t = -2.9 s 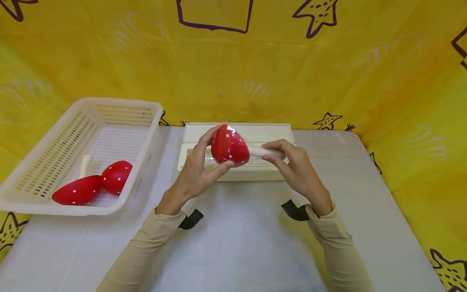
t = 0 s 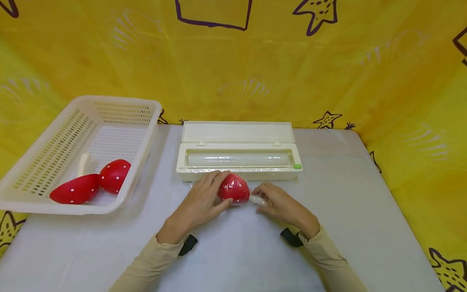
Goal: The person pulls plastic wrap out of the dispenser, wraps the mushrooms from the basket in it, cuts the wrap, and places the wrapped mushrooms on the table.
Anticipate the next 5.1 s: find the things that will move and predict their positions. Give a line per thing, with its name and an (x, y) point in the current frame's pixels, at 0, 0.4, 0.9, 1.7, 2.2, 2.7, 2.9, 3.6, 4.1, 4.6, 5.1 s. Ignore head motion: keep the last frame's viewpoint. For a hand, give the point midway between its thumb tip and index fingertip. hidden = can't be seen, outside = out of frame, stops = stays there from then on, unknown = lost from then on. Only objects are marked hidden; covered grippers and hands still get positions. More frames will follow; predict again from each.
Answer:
red toy mushroom with white stem: (238, 191) (239, 191) (240, 191) (237, 194) (237, 193) (238, 194) (237, 195) (235, 199) (233, 204) (232, 209) (233, 214)
sheet of clear plastic wrap: (249, 183) (250, 184) (252, 184) (251, 188) (251, 188) (252, 190) (252, 191) (252, 194) (253, 195) (255, 196) (264, 199)
left hand: (228, 189) (227, 190) (219, 183) (220, 184) (222, 186) (222, 191) (220, 191) (216, 195) (213, 200) (212, 206) (210, 206)
right hand: (252, 205) (253, 203) (254, 203) (255, 204) (255, 204) (256, 205) (258, 202) (283, 171) (288, 165) stops

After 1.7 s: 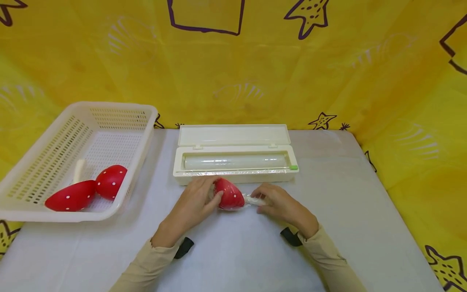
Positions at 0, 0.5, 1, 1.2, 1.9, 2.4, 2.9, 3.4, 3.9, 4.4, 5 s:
red toy mushroom with white stem: (234, 196) (234, 195) (235, 196) (234, 197) (232, 201) (230, 206) (230, 211) (230, 216) stops
sheet of clear plastic wrap: (246, 189) (246, 190) (247, 191) (247, 192) (247, 195) (247, 196) (249, 197) (257, 200) stops
left hand: (217, 187) (219, 189) (219, 194) (217, 193) (213, 198) (210, 203) (209, 208) (207, 208) (228, 184) (251, 169) (273, 165)
right hand: (252, 206) (252, 206) (253, 207) (255, 203) (279, 172) (284, 166) stops

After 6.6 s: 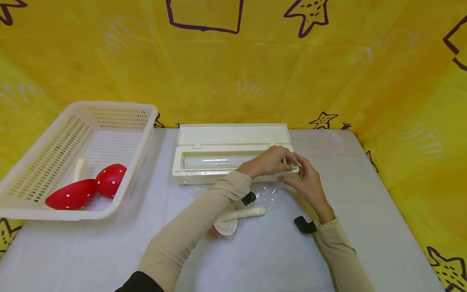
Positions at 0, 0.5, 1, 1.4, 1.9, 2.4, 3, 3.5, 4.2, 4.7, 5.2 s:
green slide cutter: (294, 167) (285, 167) (279, 168) (270, 169) (257, 169) (246, 169) (234, 169) (215, 170) (195, 170) (181, 170) (178, 169)
left hand: (294, 168) (283, 169) (277, 169) (268, 170) (255, 171) (244, 171) (230, 171) (211, 171) (189, 173) (176, 173) (167, 172)

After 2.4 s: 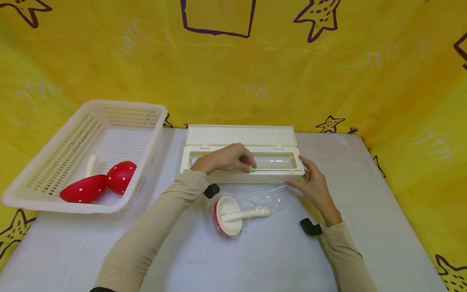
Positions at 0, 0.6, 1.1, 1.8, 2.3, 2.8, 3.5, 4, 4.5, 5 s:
red toy mushroom with white stem: (234, 217) (234, 217) (234, 217) (234, 217) (234, 217) (234, 217) (234, 217) (234, 218) (235, 211) (235, 204)
green slide cutter: (252, 170) (241, 169) (221, 170) (202, 169) (189, 169) (185, 168) stops
left hand: (250, 171) (236, 171) (217, 171) (196, 172) (184, 171) (175, 170) (199, 204) (213, 213) (219, 211) (218, 204)
right hand: (292, 169) (293, 170) (293, 169) (292, 169) (292, 169) (292, 171) (283, 183) (280, 191) (278, 192) (273, 192)

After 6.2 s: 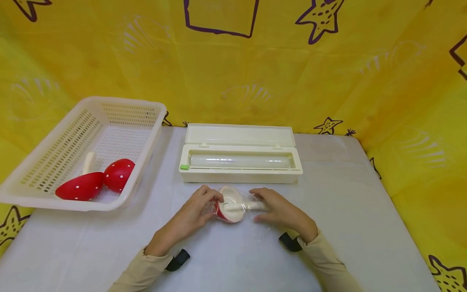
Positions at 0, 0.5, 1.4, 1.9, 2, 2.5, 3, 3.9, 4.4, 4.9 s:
red toy mushroom with white stem: (234, 206) (235, 206) (234, 207) (237, 205) (237, 204) (233, 197) (233, 196) (231, 192) (235, 205) (238, 208)
sheet of clear plastic wrap: (240, 206) (240, 208) (239, 207) (240, 205) (240, 204) (237, 197) (237, 196) (236, 194) (237, 205) (239, 208)
left hand: (216, 210) (221, 210) (219, 216) (225, 210) (224, 209) (219, 199) (220, 211) (215, 198) (221, 206) (219, 206)
right hand: (250, 207) (251, 210) (250, 203) (254, 200) (252, 202) (245, 196) (244, 196) (248, 198) (248, 208) (250, 207)

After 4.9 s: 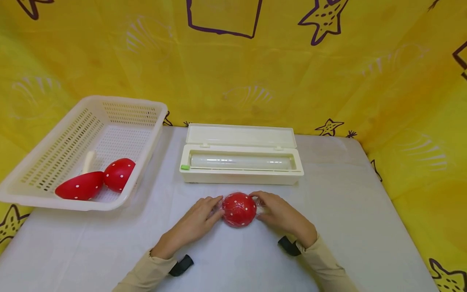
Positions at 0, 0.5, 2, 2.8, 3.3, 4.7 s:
red toy mushroom with white stem: (239, 209) (271, 208) (329, 192) stops
sheet of clear plastic wrap: (241, 209) (271, 207) (330, 191) stops
left hand: (220, 207) (219, 206) (198, 175) (212, 169) (210, 172) (209, 167)
right hand: (251, 208) (282, 205) (327, 177) (268, 172) (268, 173) (273, 163)

